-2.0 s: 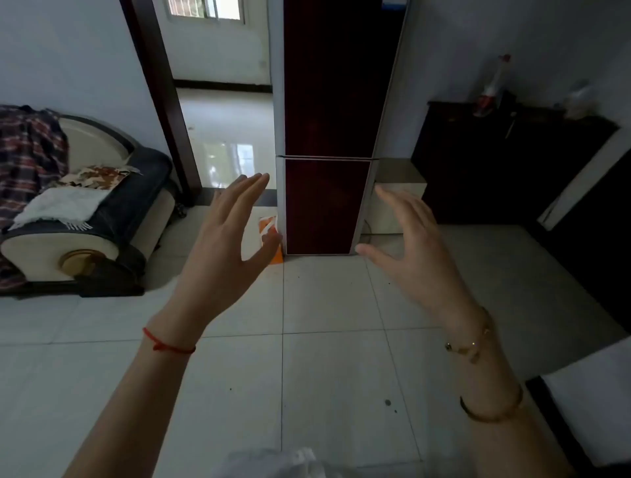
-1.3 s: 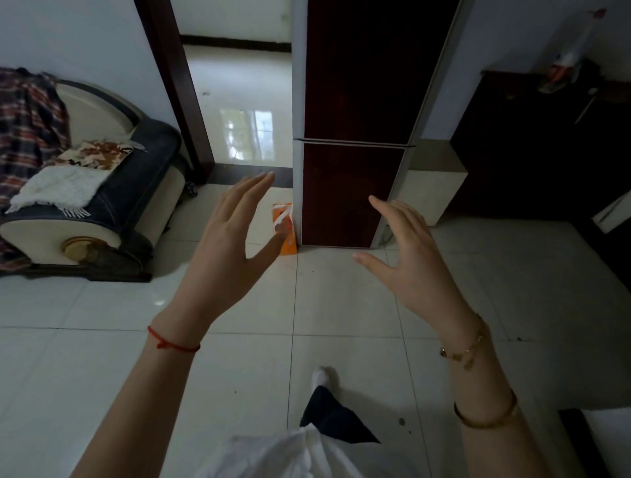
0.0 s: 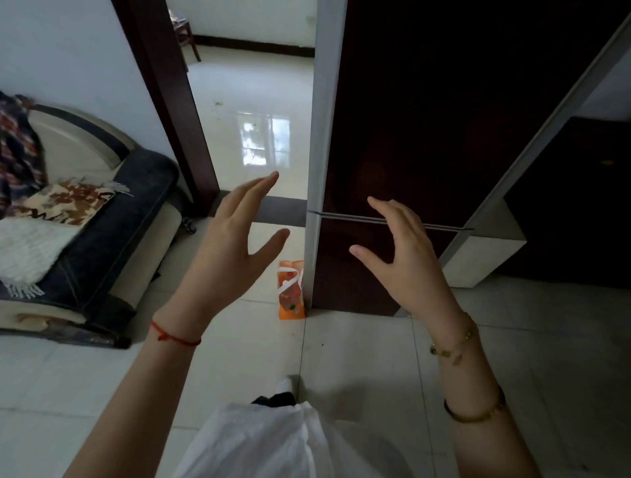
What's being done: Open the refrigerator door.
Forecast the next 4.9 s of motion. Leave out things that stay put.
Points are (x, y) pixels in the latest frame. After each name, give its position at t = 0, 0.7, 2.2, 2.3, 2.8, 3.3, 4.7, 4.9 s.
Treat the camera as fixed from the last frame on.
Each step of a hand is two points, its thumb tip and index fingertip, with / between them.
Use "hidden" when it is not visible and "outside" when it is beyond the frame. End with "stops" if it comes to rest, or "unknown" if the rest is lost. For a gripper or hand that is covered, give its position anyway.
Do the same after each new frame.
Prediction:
dark red upper refrigerator door: (439, 108) (439, 108) (443, 81) (443, 81) (451, 82) (447, 107) (601, 180) (623, 190)
left hand: (284, 231)/(273, 173) (299, 154)/(290, 108) (321, 125)/(312, 104) (320, 125)/(312, 110) (320, 121)/(320, 111) (340, 137)/(345, 132) (501, 184)/(529, 158) (535, 191)/(564, 173)
right hand: (353, 245)/(370, 197) (331, 172)/(351, 141) (338, 135)/(359, 97) (339, 129)/(360, 90) (348, 108)/(369, 73) (349, 124)/(401, 87) (561, 246)/outside (621, 272)/outside

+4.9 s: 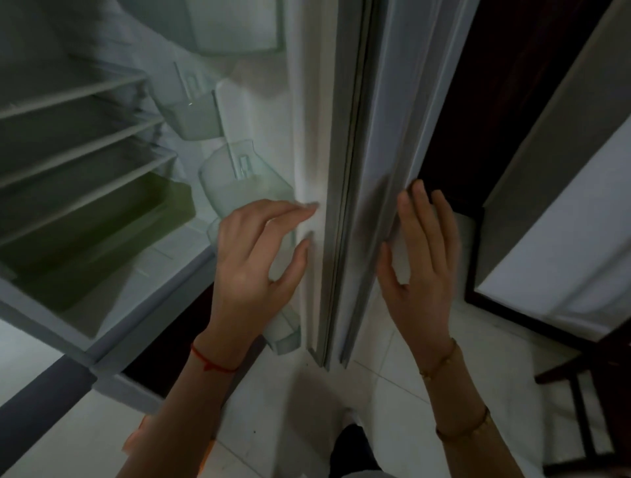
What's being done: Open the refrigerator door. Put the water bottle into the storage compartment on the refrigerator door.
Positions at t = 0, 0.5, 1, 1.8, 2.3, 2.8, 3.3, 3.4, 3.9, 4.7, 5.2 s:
dark red upper refrigerator door: (315, 163) (325, 141) (318, 122) (303, 107) (293, 97) (274, 99) (265, 104) (266, 103) (281, 110) (300, 125) (300, 125)
left hand: (304, 233)/(308, 209) (359, 195)/(370, 179) (407, 157)/(412, 147) (421, 121)/(423, 103) (412, 108)/(410, 91) (399, 95)/(397, 80) (401, 91)/(399, 75) (402, 93)/(400, 76) (413, 105)/(405, 81) (411, 176)/(392, 157) (394, 251)/(367, 243)
right hand: (388, 237)/(413, 195) (447, 191)/(472, 152) (459, 151)/(483, 114) (448, 105)/(463, 78) (432, 90)/(438, 66) (409, 82)/(412, 62) (408, 82)/(407, 64) (409, 83)/(409, 63) (424, 89)/(424, 65) (419, 137)/(411, 114) (384, 205)/(366, 185)

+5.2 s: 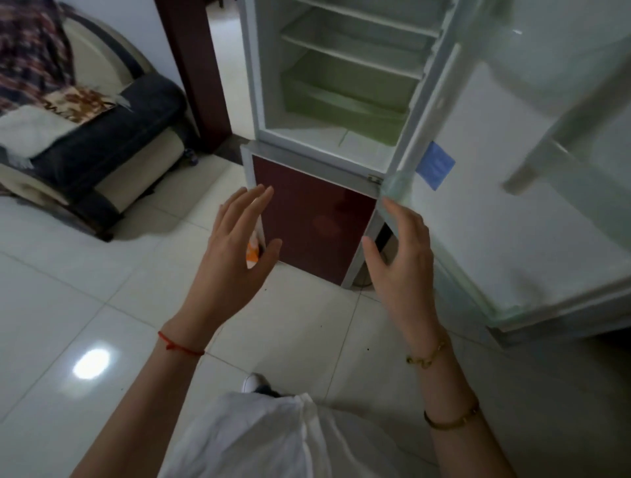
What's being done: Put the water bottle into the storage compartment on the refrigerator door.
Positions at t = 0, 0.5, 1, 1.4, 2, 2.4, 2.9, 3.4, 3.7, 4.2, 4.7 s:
orange tote bag with white handles: (252, 251) (252, 251) (252, 251) (252, 251) (252, 251) (252, 251) (257, 230) (249, 237) (236, 239) (233, 232) (256, 223)
white-capped water bottle: hidden hidden hidden hidden (235, 209) (235, 209) (235, 209) (230, 209) (223, 200) (206, 177) (231, 159)
green-capped water bottle: hidden hidden (240, 242) (240, 242) (240, 242) (240, 242) (240, 242) (240, 238) (241, 233) (238, 217) hidden
left hand: (278, 239)/(268, 191) (170, 216)/(166, 178) (166, 189)/(160, 161) (180, 163)/(175, 145) (206, 184)/(204, 177) (228, 209)/(226, 209) (243, 222)/(241, 223) (230, 207)/(229, 209) (213, 196)/(213, 204) (200, 175)/(201, 181) (213, 144)/(212, 139)
right hand: (367, 234)/(386, 198) (258, 213)/(272, 183) (235, 188)/(243, 164) (226, 157)/(227, 146) (235, 183)/(239, 186) (245, 217)/(250, 220) (244, 220)/(245, 223) (246, 212)/(245, 217) (237, 209)/(237, 211) (237, 190)/(231, 189) (267, 185)/(257, 182)

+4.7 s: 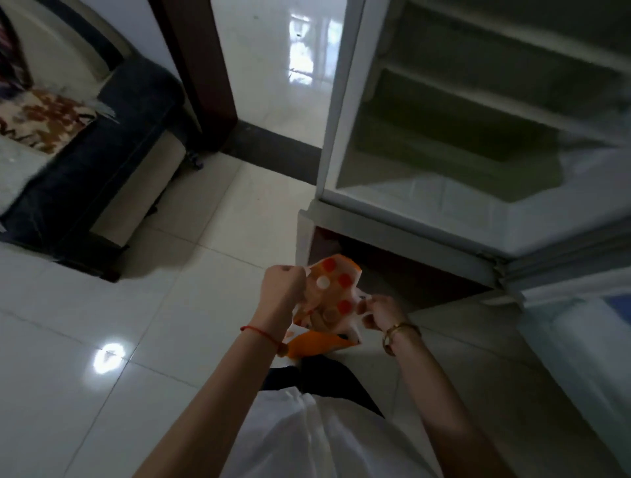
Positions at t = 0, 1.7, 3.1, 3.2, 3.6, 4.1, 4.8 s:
orange tote bag with white handles: (323, 310) (523, 456) (504, 432) (508, 435) (496, 419) (493, 409) (499, 409)
white-capped water bottle: (320, 288) (531, 444) (592, 452) (624, 462) outside outside outside
red-capped water bottle with blue label: (327, 270) outside hidden hidden (624, 468) (616, 445) (619, 443)
green-capped water bottle: hidden hidden hidden hidden outside (570, 466) (570, 464)
red-capped water bottle with red label: (341, 285) outside hidden hidden outside outside outside
left hand: (297, 278)/(303, 283) outside outside outside outside (622, 388)/(622, 383) (625, 384)/(623, 379)
right hand: (366, 308)/(358, 313) (551, 446)/(556, 419) (587, 435)/(607, 453) (620, 440)/outside outside outside outside

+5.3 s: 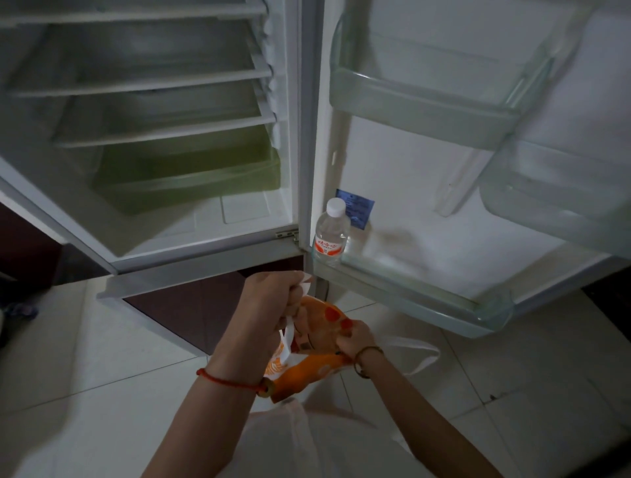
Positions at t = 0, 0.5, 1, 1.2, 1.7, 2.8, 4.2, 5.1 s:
orange tote bag with white handles: (311, 350) (309, 364) (298, 367) (305, 362) (315, 352) (325, 336) (312, 390) (305, 378)
red-capped water bottle with blue label: (327, 318) (331, 321) (319, 325) (326, 319) (392, 258) (362, 249) stops
green-capped water bottle: hidden hidden hidden hidden hidden (346, 332) (341, 397) (335, 332)
red-capped water bottle with red label: (344, 326) hidden hidden hidden (330, 328) (345, 312) (340, 363) (340, 353)
left hand: (301, 278)/(304, 281) (299, 286)/(305, 283) (277, 281)/(276, 291) (296, 273)/(285, 287) (300, 271)/(290, 285) (314, 267)/(305, 279) (310, 291)/(295, 317) (298, 280)/(283, 302)
right hand: (336, 336)/(339, 344) (328, 307)/(333, 326) (315, 314)/(321, 323) (335, 309)/(341, 304) (412, 233)/(427, 218) (363, 227)/(393, 221) (340, 347)/(335, 339) (330, 330)/(339, 327)

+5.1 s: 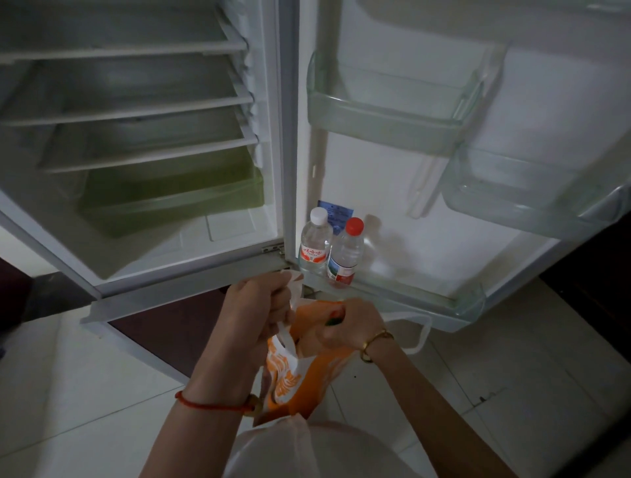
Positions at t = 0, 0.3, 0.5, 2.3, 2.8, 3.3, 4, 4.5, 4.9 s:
orange tote bag with white handles: (301, 365) (310, 363) (310, 363) (316, 360) (307, 351) (326, 353) (353, 340) (359, 338) (363, 343)
green-capped water bottle: (325, 331) (369, 300) (393, 275) (377, 262) stops
red-capped water bottle with red label: (332, 339) (332, 336) (327, 348) hidden (331, 338) (372, 328) (414, 266) stops
left hand: (289, 278)/(277, 295) (302, 279)/(287, 291) (300, 280)/(283, 297) (319, 282)/(304, 297) (301, 274)/(307, 277) (340, 272)/(319, 283) (353, 272)/(340, 282) (367, 273)/(356, 281) (373, 277)/(361, 288)
right hand: (320, 331)/(329, 326) (376, 275)/(395, 275) (400, 251)/(419, 249) unknown

